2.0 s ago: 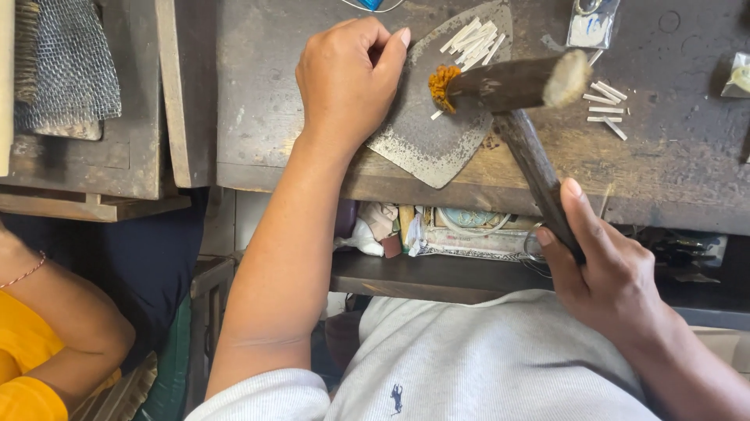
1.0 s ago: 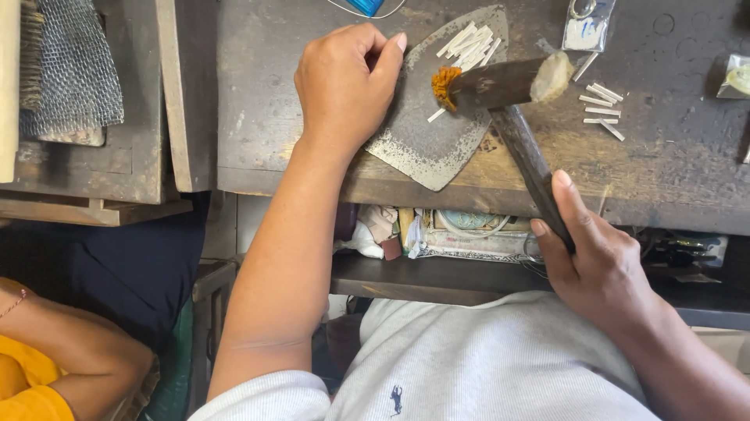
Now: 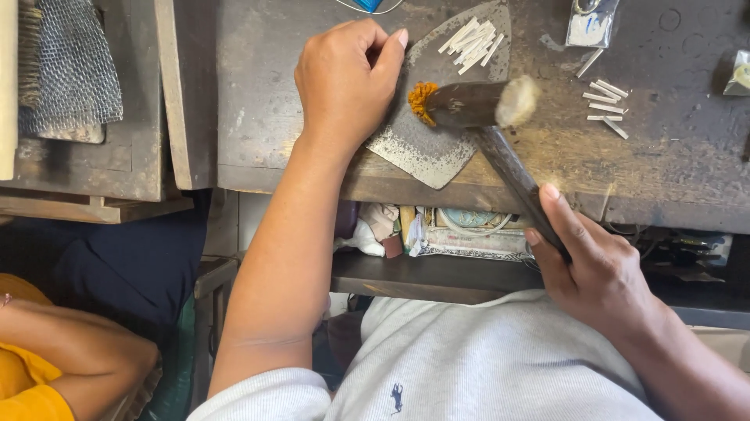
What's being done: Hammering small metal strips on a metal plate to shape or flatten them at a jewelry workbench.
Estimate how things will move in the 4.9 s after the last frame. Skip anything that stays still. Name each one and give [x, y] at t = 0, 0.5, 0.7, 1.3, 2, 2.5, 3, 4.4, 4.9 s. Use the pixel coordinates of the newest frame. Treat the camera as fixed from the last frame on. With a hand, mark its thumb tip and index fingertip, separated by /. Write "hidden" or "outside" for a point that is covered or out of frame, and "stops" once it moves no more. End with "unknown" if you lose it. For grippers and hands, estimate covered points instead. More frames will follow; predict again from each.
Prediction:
wooden hammer with orange cloth band: [492, 140] [588, 115] [585, 116] [540, 120] [499, 130] [493, 140] [513, 122] [677, 32] [678, 27]
small silver strip: [442, 108] [444, 107] [446, 97] [444, 111] [444, 111] [444, 111] [444, 111] [450, 131] [454, 135]
left hand: [398, 33]/[381, 69] [424, 112]/[416, 119] [416, 106]/[414, 119] [392, 27]/[377, 66] [387, 26]/[374, 66] [388, 26]/[376, 64] [387, 26]/[377, 66] [458, 181]/[441, 144] [463, 186]/[446, 158]
right hand: [536, 233]/[551, 193] [578, 230]/[632, 191] [578, 233]/[631, 194] [561, 229]/[594, 187] [542, 234]/[558, 191] [542, 236]/[556, 193] [548, 227]/[570, 183] [636, 188]/[708, 112] [637, 188]/[709, 106]

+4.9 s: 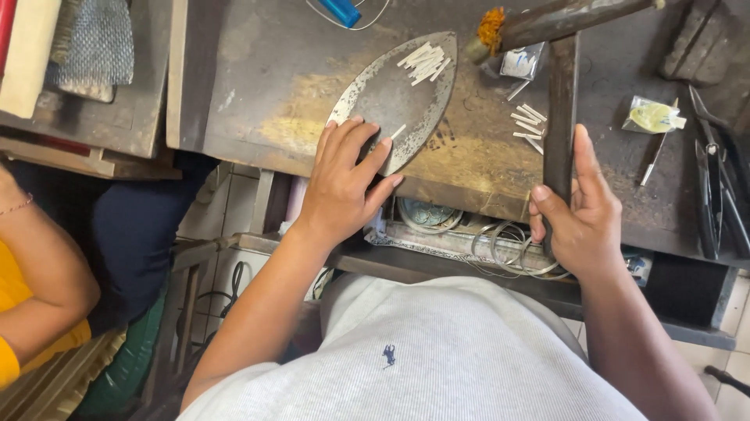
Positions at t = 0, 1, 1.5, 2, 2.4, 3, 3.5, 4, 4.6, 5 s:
wooden hammer with orange cloth band: [564, 70] [469, 84] [466, 93] [568, 90] [482, 133] [482, 141] [468, 136] [441, 138] [323, 103] [429, 81]
small silver strip: [396, 133] [450, 217] [436, 208] [384, 92] [389, 97] [389, 98] [387, 97] [403, 124] [420, 117] [420, 139]
left hand: [400, 175]/[386, 149] [440, 217]/[436, 220] [424, 211]/[424, 209] [370, 106]/[368, 112] [378, 104]/[364, 116] [378, 103]/[366, 116] [379, 102]/[366, 115] [384, 136]/[378, 143] [411, 138]/[405, 140] [411, 149]/[417, 140]
right hand: [539, 193]/[586, 132] [469, 222]/[502, 138] [462, 212]/[494, 135] [513, 183]/[544, 134] [507, 207]/[522, 161] [501, 204]/[512, 162] [499, 203]/[506, 160] [452, 185]/[472, 143] [415, 148]/[415, 107] [424, 148]/[471, 101]

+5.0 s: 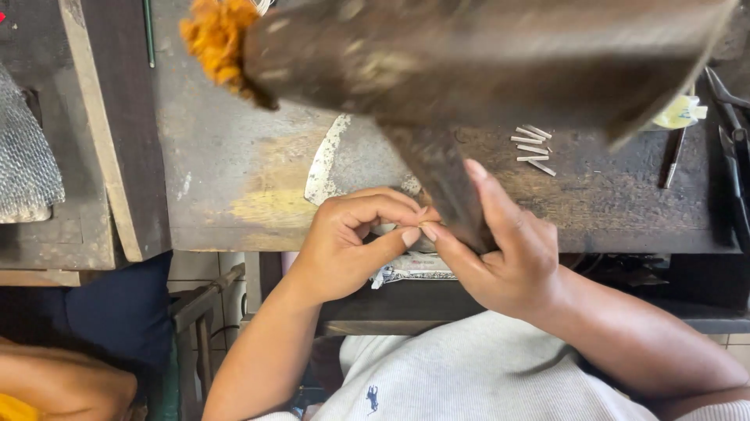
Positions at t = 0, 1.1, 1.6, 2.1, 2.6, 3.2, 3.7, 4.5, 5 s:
wooden hammer with orange cloth band: [422, 146] [494, 67] [451, 170] [458, 178] [452, 173] [482, 166] [459, 182] [492, 158] [486, 158]
small silver strip: [424, 220] [416, 212] [369, 164] [364, 167] [365, 166] [367, 162] [360, 173] stops
left hand: [416, 232]/[421, 221] [400, 215]/[403, 221] [358, 173]/[353, 186] [356, 172]/[349, 187] [354, 174]/[349, 188] [350, 177]/[357, 174] [328, 165]/[334, 157] [319, 150]/[322, 156] [347, 175]/[348, 170]
right hand: [429, 219]/[480, 173] [442, 204]/[487, 137] [510, 246]/[508, 213] [509, 251]/[513, 221] [507, 252]/[508, 216] [522, 250]/[537, 215] [503, 255]/[508, 221] [524, 254]/[544, 215] [522, 254]/[540, 215]

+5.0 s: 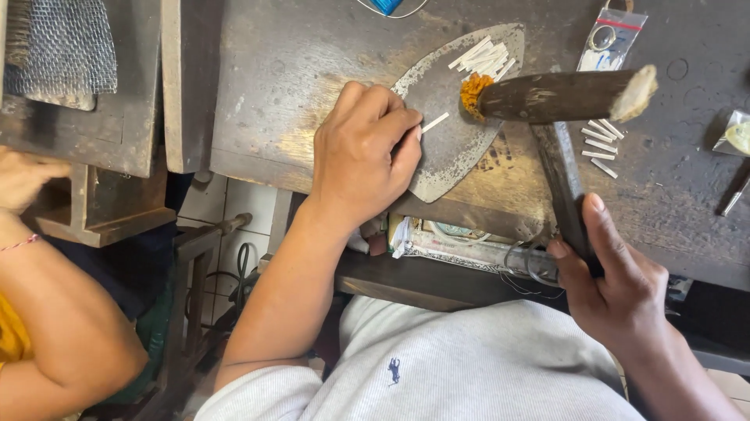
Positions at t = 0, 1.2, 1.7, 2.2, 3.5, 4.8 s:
wooden hammer with orange cloth band: [553, 140] [483, 173] [619, 4] [671, 18] outside outside
small silver strip: [434, 123] hidden [440, 109] [407, 86] hidden hidden
small silver strip: hidden hidden hidden hidden [631, 141] [476, 119]
left hand: [413, 125]/[416, 120] [390, 97]/[393, 99] [429, 111]/[403, 78] [393, 92]/[392, 105] [622, 142]/[606, 147] [468, 123]/[456, 134]
right hand: [563, 246]/[599, 208] [527, 251]/[543, 212] [626, 152]/[666, 50] [684, 97]/[689, 6] outside [731, 22]/outside

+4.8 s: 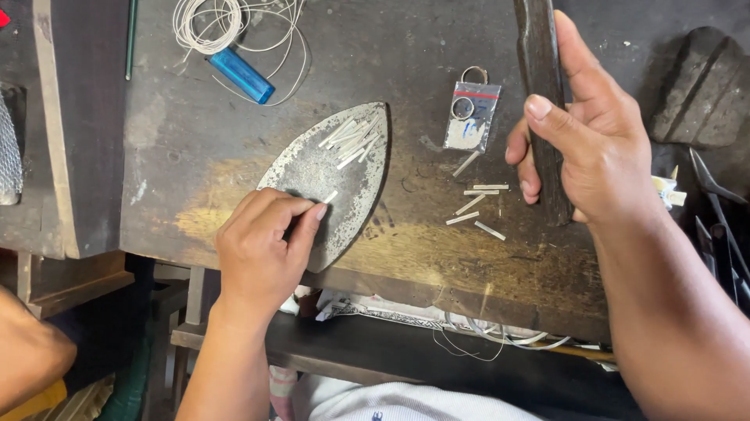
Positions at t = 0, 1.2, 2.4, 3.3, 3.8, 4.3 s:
wooden hammer with orange cloth band: [536, 35] [539, 27] [528, 16] [529, 20] [524, 25] [523, 28]
silver ring: [473, 78] [387, 169] [310, 150] [324, 166] [336, 174] [337, 173]
left hand: [318, 204]/[310, 214] [377, 156]/[378, 146] [312, 167]/[314, 155] [313, 172]/[327, 157] [325, 182]/[325, 159] [324, 183]/[322, 162]

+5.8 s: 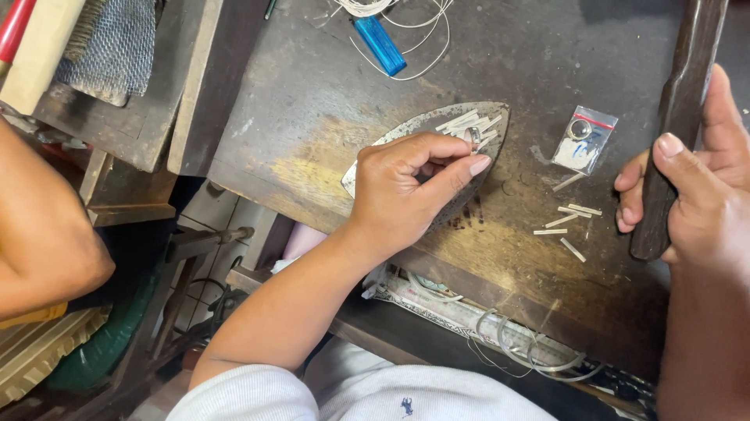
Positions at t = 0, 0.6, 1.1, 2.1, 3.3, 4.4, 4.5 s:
wooden hammer with orange cloth band: [691, 64] [695, 57] [695, 58] [683, 77] [687, 64] stops
silver ring: [473, 139] [465, 127] [464, 122] [438, 134] [469, 144] [461, 143] [462, 143]
left hand: [479, 159]/[472, 160] [448, 134]/[466, 136] [445, 133]/[469, 135] [432, 149]/[452, 159] [468, 153]/[452, 167] stops
right hand: [666, 140]/[717, 65] [666, 138]/[718, 63] [664, 140]/[715, 65] [665, 139]/[623, 184] [663, 141]/[710, 68] stops

